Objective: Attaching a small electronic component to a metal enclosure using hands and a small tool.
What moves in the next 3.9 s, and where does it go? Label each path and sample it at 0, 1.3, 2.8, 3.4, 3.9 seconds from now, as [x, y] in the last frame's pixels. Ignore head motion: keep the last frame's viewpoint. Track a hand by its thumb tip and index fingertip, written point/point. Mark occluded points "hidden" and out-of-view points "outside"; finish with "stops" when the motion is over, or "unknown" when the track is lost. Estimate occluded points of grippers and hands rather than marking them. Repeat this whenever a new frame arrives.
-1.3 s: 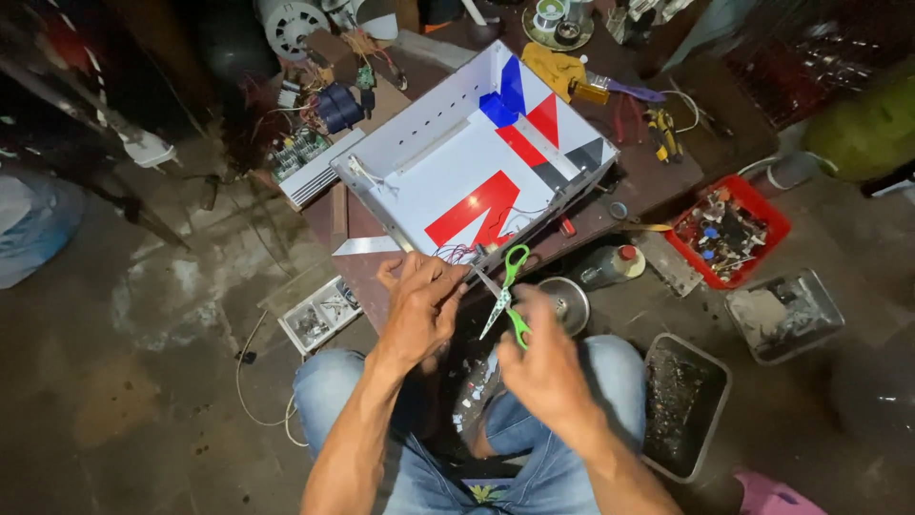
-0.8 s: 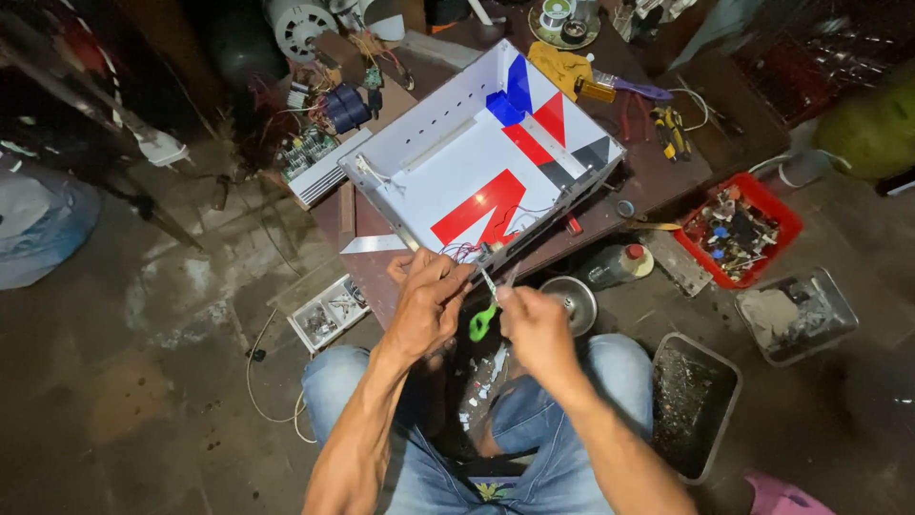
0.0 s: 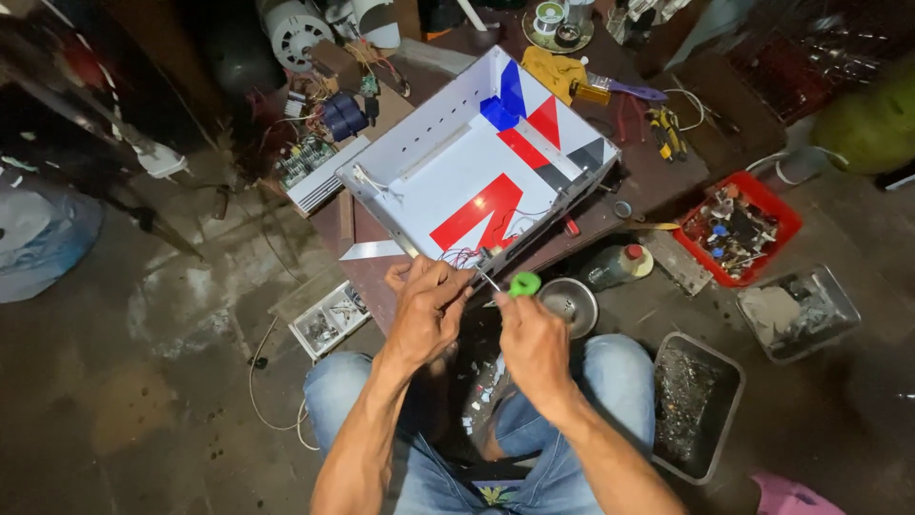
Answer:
green-handled scissors: [510, 292] [497, 313] [567, 330] [565, 333] [577, 332]
left hand: [472, 288]/[481, 276] [473, 289]/[480, 276] [483, 260]/[486, 248] [469, 259]/[482, 245] [462, 305]/[474, 298]
right hand: [498, 295]/[501, 310] [501, 323]/[522, 286] [551, 336]/[550, 369] [549, 338]/[546, 370] [563, 339]/[563, 371]

